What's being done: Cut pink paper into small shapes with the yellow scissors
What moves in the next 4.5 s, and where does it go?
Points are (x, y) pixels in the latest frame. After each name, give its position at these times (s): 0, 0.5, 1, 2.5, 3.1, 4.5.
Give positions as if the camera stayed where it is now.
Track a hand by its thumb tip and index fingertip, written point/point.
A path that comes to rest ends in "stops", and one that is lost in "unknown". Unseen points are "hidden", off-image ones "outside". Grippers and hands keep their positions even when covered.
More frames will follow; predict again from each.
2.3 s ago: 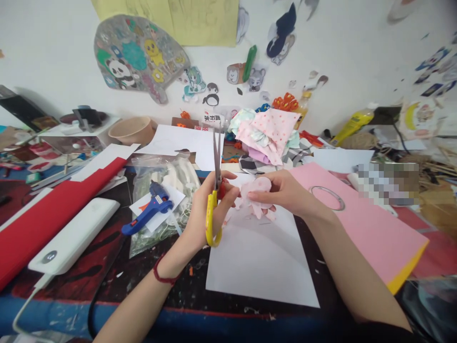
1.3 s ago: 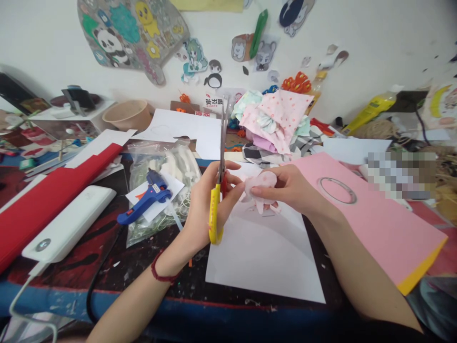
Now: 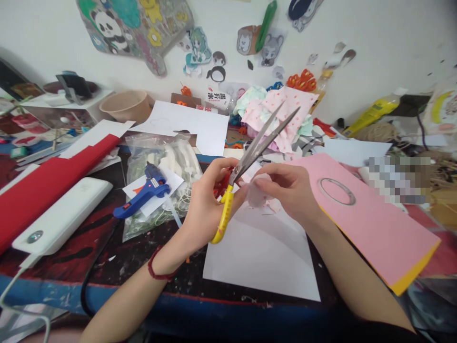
yellow and red handled scissors: (235, 174) (234, 173) (245, 179) (247, 186) (247, 186) (231, 163)
pink patterned paper cutout: (258, 190) (256, 190) (289, 173) (296, 174) (298, 172) (266, 190)
left hand: (251, 190)/(243, 169) (249, 189)/(242, 169) (263, 202)/(243, 165) (263, 203)/(246, 180) (264, 201)/(245, 184) (260, 185)/(244, 167)
right hand: (253, 181)/(254, 182) (249, 186)/(252, 184) (273, 169)/(275, 167) (275, 177)/(280, 175) (279, 176)/(283, 175) (260, 189)/(263, 187)

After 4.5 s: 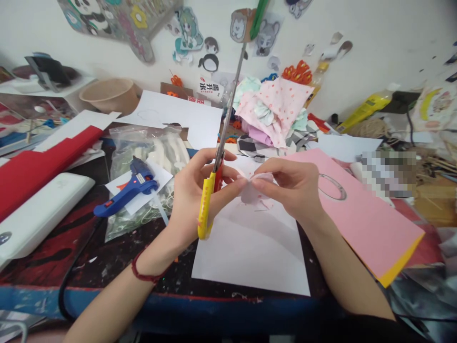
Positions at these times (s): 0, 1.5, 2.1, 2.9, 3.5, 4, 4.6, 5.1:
yellow and red handled scissors: (219, 157) (207, 160) (219, 165) (214, 162) (206, 159) (217, 161) (221, 158) (236, 167)
pink patterned paper cutout: (256, 186) (255, 171) (253, 183) (258, 181) (244, 189) (251, 182) (264, 180) (276, 173)
left hand: (250, 180)/(233, 162) (241, 177)/(225, 161) (236, 179)/(231, 165) (242, 182)/(227, 163) (238, 171)/(223, 158) (245, 181)/(228, 162) (252, 192)/(232, 159) (273, 227)/(243, 161)
right hand: (250, 185)/(254, 182) (260, 174)/(264, 145) (244, 193)/(245, 192) (263, 169)/(246, 175) (247, 184)/(249, 185) (248, 179)/(252, 176) (263, 167)/(265, 170) (276, 161)/(276, 166)

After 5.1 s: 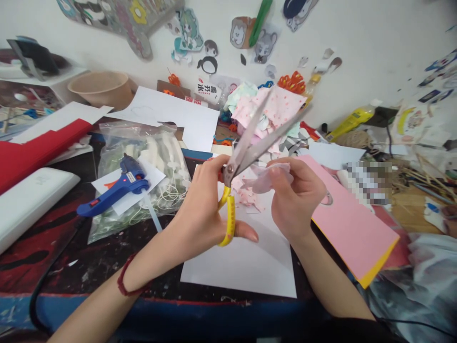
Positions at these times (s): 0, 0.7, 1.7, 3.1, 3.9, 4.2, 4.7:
yellow and red handled scissors: (231, 170) (239, 188) (242, 191) stops
pink patterned paper cutout: (270, 177) (287, 173) (290, 173) (300, 170) hidden hidden hidden
left hand: (264, 231)/(238, 164) (247, 197)/(236, 181) (250, 200)/(241, 187) (256, 206)/(240, 189) (255, 208)/(240, 191) (254, 207)/(240, 192) (247, 201)/(235, 192)
right hand: (270, 165)/(270, 170) (274, 173)/(272, 173) (270, 179)/(277, 174) (274, 179)/(282, 174) (277, 179)/(282, 175) (277, 179)/(285, 176) (282, 176)/(287, 178)

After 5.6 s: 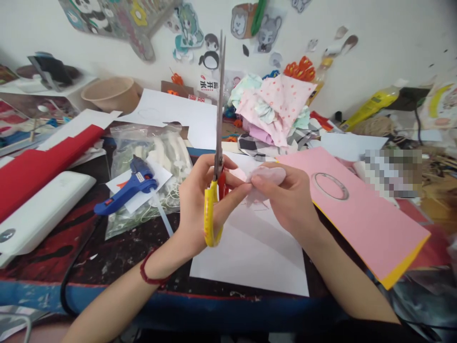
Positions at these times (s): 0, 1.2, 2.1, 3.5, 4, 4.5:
yellow and red handled scissors: (218, 167) (244, 193) (245, 195) (224, 175) (228, 180) (232, 177)
pink patterned paper cutout: (265, 181) (308, 171) (318, 174) (277, 182) (267, 178) (275, 176)
left hand: (254, 187)/(233, 172) (264, 204)/(244, 191) (261, 203)/(246, 197) (257, 194)/(240, 178) (252, 193)/(241, 179) (260, 193)/(245, 178)
right hand: (250, 179)/(252, 179) (278, 177)/(284, 172) (281, 177)/(286, 174) (259, 186)/(260, 181) (260, 174)/(258, 175) (263, 172)/(264, 175)

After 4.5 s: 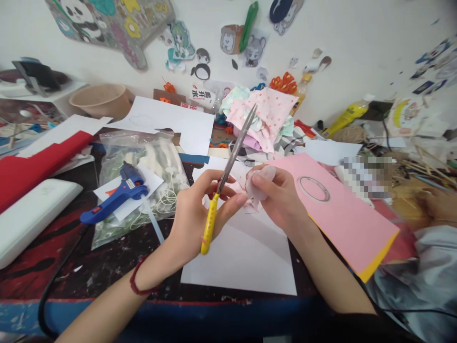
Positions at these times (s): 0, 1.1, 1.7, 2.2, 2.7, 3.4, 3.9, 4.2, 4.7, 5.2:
yellow and red handled scissors: (221, 183) (231, 191) (234, 197) (234, 197) (234, 198) (234, 200) (226, 190) (221, 184) stops
pink patterned paper cutout: (260, 181) (282, 179) (281, 181) (277, 180) (278, 180) (291, 180) (279, 179) (260, 188) (260, 187) (280, 184)
left hand: (247, 197)/(234, 184) (263, 234)/(235, 189) (251, 214)/(237, 192) (253, 214)/(237, 193) (251, 213)/(236, 195) (252, 219)/(234, 199) unknown
right hand: (249, 178)/(250, 181) (267, 176)/(266, 181) (259, 185)/(263, 185) (258, 184)/(261, 186) (258, 186)/(262, 186) (263, 186)/(267, 184) (257, 183)/(262, 186) (244, 190)/(247, 193) (243, 190)/(246, 195) (258, 184)/(261, 189)

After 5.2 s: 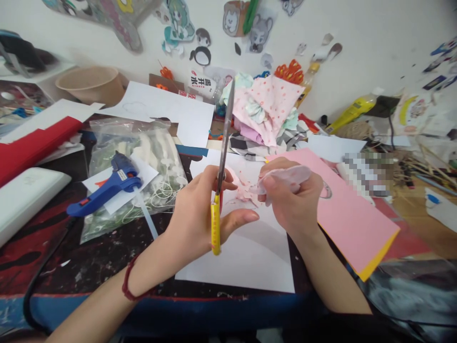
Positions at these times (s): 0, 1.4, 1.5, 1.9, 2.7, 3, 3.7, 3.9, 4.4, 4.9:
yellow and red handled scissors: (220, 177) (236, 194) (236, 194) (236, 194) (214, 154) (223, 90) hidden hidden hidden hidden
pink patterned paper cutout: (286, 178) (289, 180) (289, 180) (290, 179) (266, 169) (288, 124) hidden hidden hidden hidden
left hand: (257, 210)/(231, 184) (248, 203)/(233, 200) (249, 204)/(234, 200) (249, 203)/(233, 200) (254, 178)/(232, 151) (289, 131)/(252, 90) unknown
right hand: (261, 177)/(264, 183) (261, 178)/(267, 187) (261, 178)/(266, 185) (260, 178)/(265, 185) (255, 161)/(251, 165) (278, 122)/(272, 106) unknown

